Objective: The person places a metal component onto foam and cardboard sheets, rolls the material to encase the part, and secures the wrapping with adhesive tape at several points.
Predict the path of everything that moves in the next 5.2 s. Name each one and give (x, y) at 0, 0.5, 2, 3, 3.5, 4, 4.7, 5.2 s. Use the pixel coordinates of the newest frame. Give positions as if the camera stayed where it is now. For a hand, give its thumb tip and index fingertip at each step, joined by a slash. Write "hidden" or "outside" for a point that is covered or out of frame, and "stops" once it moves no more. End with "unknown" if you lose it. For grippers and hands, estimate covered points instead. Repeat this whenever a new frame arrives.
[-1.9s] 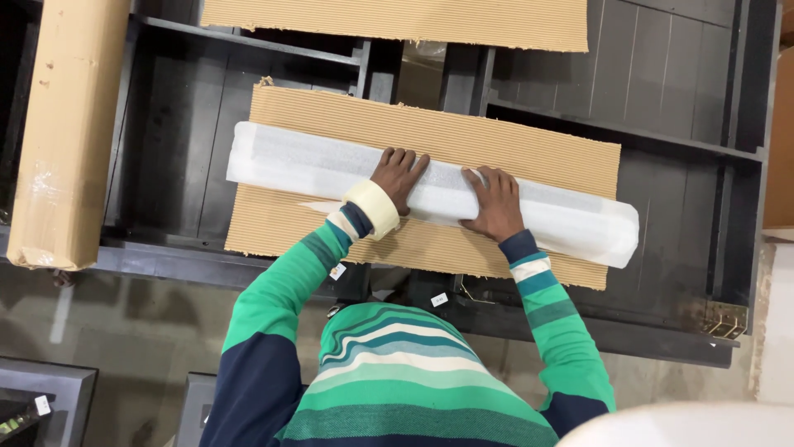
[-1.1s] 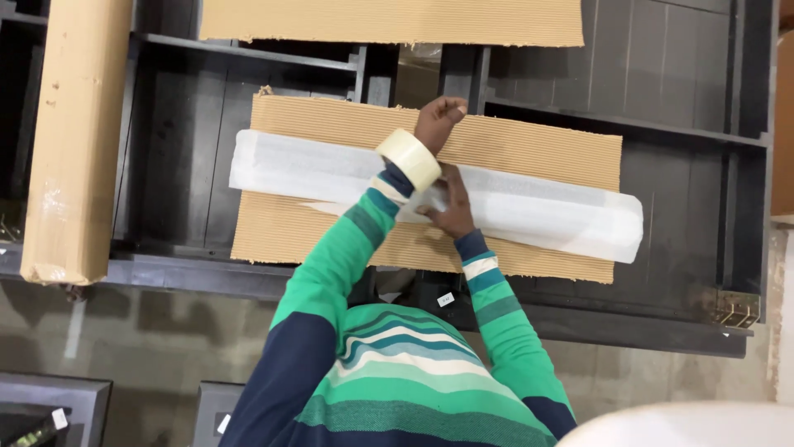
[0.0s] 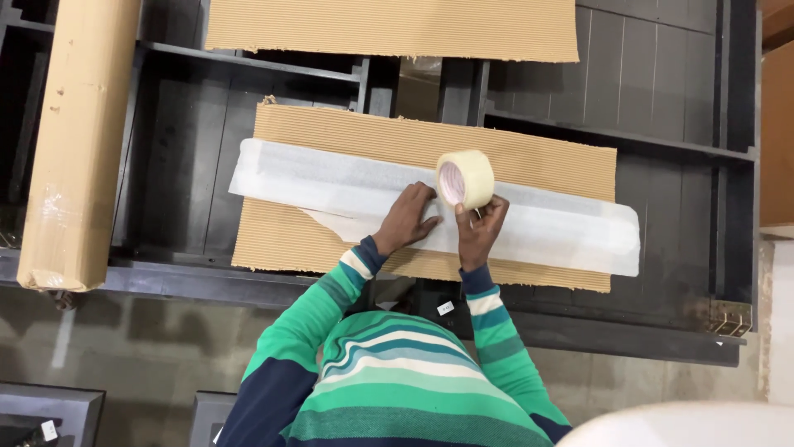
roll of clear adhesive tape: (465, 179) (443, 201) (446, 201) (449, 240) (442, 250) (438, 248) (458, 207) (458, 196)
long part wrapped in white foam: (434, 207) (434, 207) (434, 207) (434, 207) (434, 207) (437, 204) (454, 180) (464, 149)
left hand: (439, 220)/(434, 196) (414, 168)/(422, 158) (450, 151)/(447, 146) (455, 166)/(444, 166) (462, 179)/(446, 186) (407, 232)/(429, 171) (429, 185)/(432, 158) (438, 152)/(443, 125)
right hand: (460, 206)/(484, 196) (439, 223)/(464, 198) (442, 224)/(466, 199) (442, 242)/(453, 220) (436, 248)/(445, 229) (432, 245)/(438, 226) (455, 201)/(465, 186) (456, 170)/(454, 168)

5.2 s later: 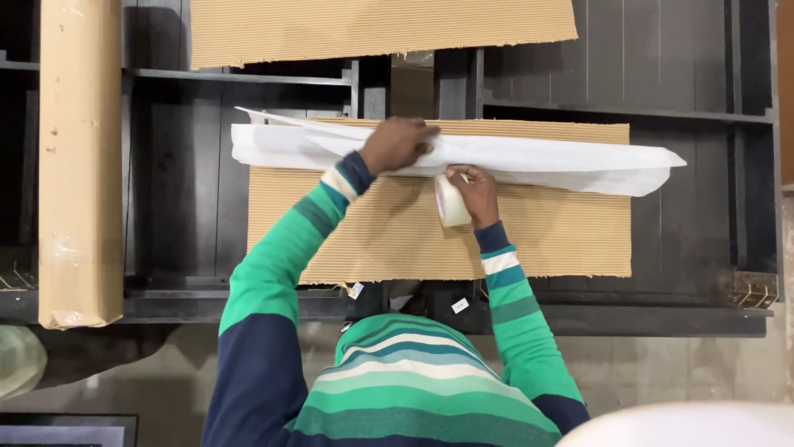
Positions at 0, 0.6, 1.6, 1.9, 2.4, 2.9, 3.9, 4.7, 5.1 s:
roll of clear adhesive tape: (453, 200) (453, 181) (457, 239) (470, 251) (471, 247) (470, 248) (463, 251) (462, 259) (464, 258)
long part wrapped in white foam: (454, 155) (445, 147) (441, 180) (446, 175) (448, 174) stops
left hand: (428, 157)/(432, 128) (424, 163)/(444, 115) (445, 201)/(459, 164) (456, 197)/(463, 187) (471, 208)/(473, 203) (469, 211)/(476, 204) (472, 215)/(467, 206) (459, 221)/(461, 220) (466, 226)/(464, 217)
right hand: (449, 173)/(447, 171) (455, 150)/(452, 152) (456, 214)/(454, 207) (464, 221)/(460, 222) (470, 213)/(461, 213) (471, 213)/(465, 217) (466, 223)/(459, 224) stops

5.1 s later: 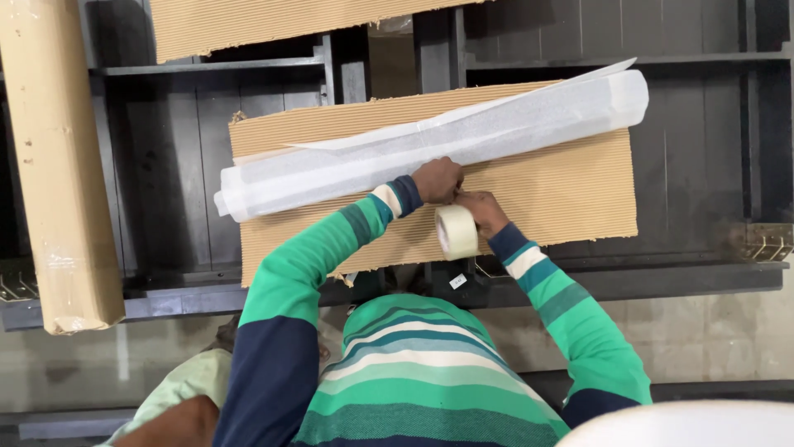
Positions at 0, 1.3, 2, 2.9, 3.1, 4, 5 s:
roll of clear adhesive tape: (457, 232) (635, 224) (631, 216) stops
long part wrapped in white foam: (433, 144) (414, 135) (414, 134) (417, 156) (414, 168) stops
left hand: (455, 199)/(453, 190) (388, 171)/(398, 111) (389, 173)/(397, 104) (434, 263)/(419, 207) (432, 261)/(419, 206) (434, 259)/(421, 206) (425, 274)/(422, 209)
right hand: (452, 199)/(447, 200) (659, 199)/(683, 180) (438, 175)/(433, 163) (431, 190)/(402, 138) (431, 205)/(406, 151) stops

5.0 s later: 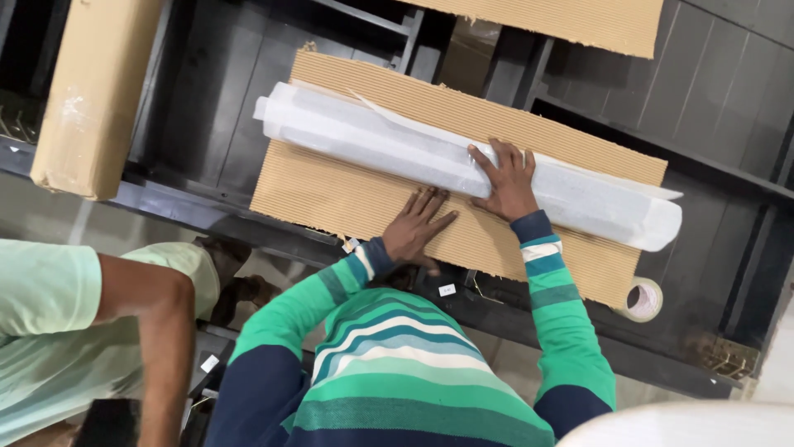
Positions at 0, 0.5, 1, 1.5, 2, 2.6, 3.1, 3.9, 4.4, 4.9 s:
long part wrapped in white foam: (469, 166) (471, 144) (475, 137) (474, 139) (473, 141) (469, 146) (467, 148) (463, 169) stops
corrugated cardboard sheet: (458, 180) (468, 159) (466, 156) (459, 159) (464, 157) (481, 166) (481, 166) (468, 180) (464, 184) (464, 184)
left hand: (435, 270)/(460, 209) (448, 150)/(448, 140) (456, 143)/(451, 132) (456, 144)/(447, 133) (455, 141)/(446, 131) (314, 92)/(267, 75) (296, 104)/(284, 107) (235, 150)/(260, 138) (239, 139)/(274, 133) (237, 137)/(273, 132)
right hand: (470, 207)/(470, 153) (500, 166)/(508, 163) (507, 157)/(534, 128) (659, 224)/(654, 219) (669, 193)/(712, 185) (458, 149)/(458, 137) (458, 151)/(459, 138) (444, 188)/(449, 123) (447, 194)/(437, 139) (450, 195)/(439, 140)

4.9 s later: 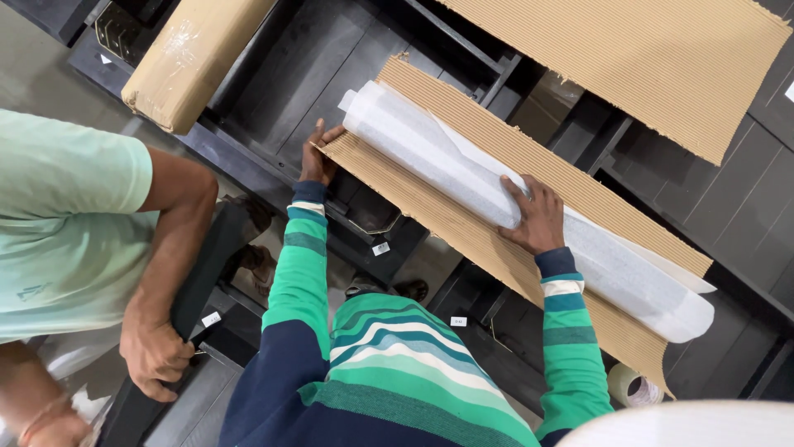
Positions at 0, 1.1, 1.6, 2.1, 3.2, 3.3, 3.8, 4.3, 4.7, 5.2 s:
long part wrapped in white foam: (522, 211) (529, 212) (522, 200) (538, 185) hidden hidden hidden hidden hidden hidden
corrugated cardboard sheet: (510, 226) (514, 225) (520, 208) (533, 200) (526, 203) (526, 203) (522, 203) (520, 205) (498, 205) (497, 210)
left hand: (317, 121)/(349, 125) (320, 119)/(351, 125) (299, 107)/(339, 111) (477, 191)/(488, 158) (506, 229)/(516, 186) (508, 227)/(514, 184) (504, 223)/(522, 191) (496, 221)/(513, 187) (472, 222)/(491, 187) (481, 238)/(506, 200)
right hand: (499, 234)/(505, 180) (500, 236)/(510, 181) (531, 239)/(533, 232) (543, 196)/(553, 196) (537, 204)/(541, 192) (536, 204)/(544, 190) (528, 213)/(539, 200) (522, 245)/(538, 207) (499, 246)/(535, 213) (496, 253)/(530, 226)

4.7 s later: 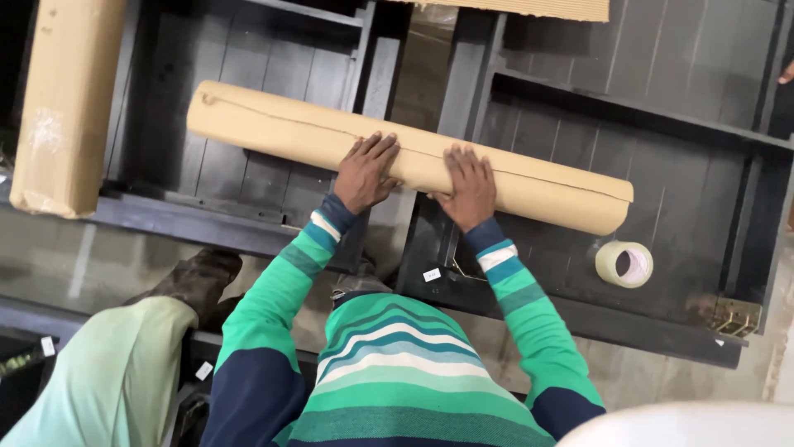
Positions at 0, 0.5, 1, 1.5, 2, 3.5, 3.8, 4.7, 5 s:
roll of clear adhesive tape: (624, 263) (624, 263) (624, 263) (624, 263) (634, 265) (536, 210) (533, 215) (537, 215) (516, 247)
corrugated cardboard sheet: (411, 158) (410, 163) (410, 158) (404, 163) (409, 159) (383, 161) (390, 158) (399, 150) (398, 154)
left hand: (396, 184)/(397, 144) (408, 195)/(415, 150) (425, 185)/(427, 149) (544, 94)/(549, 97) (561, 117)/(556, 112) (535, 166)/(521, 167) (549, 163)/(529, 174) (503, 215)/(520, 180) (509, 206)/(519, 173)
right hand: (430, 196)/(447, 150) (428, 204)/(446, 165) (453, 194)/(469, 166) (453, 202)/(468, 177) (599, 270)/(634, 263) (525, 208)/(538, 195) (523, 214)/(538, 202) (545, 208)/(543, 202) (527, 236)/(519, 233)

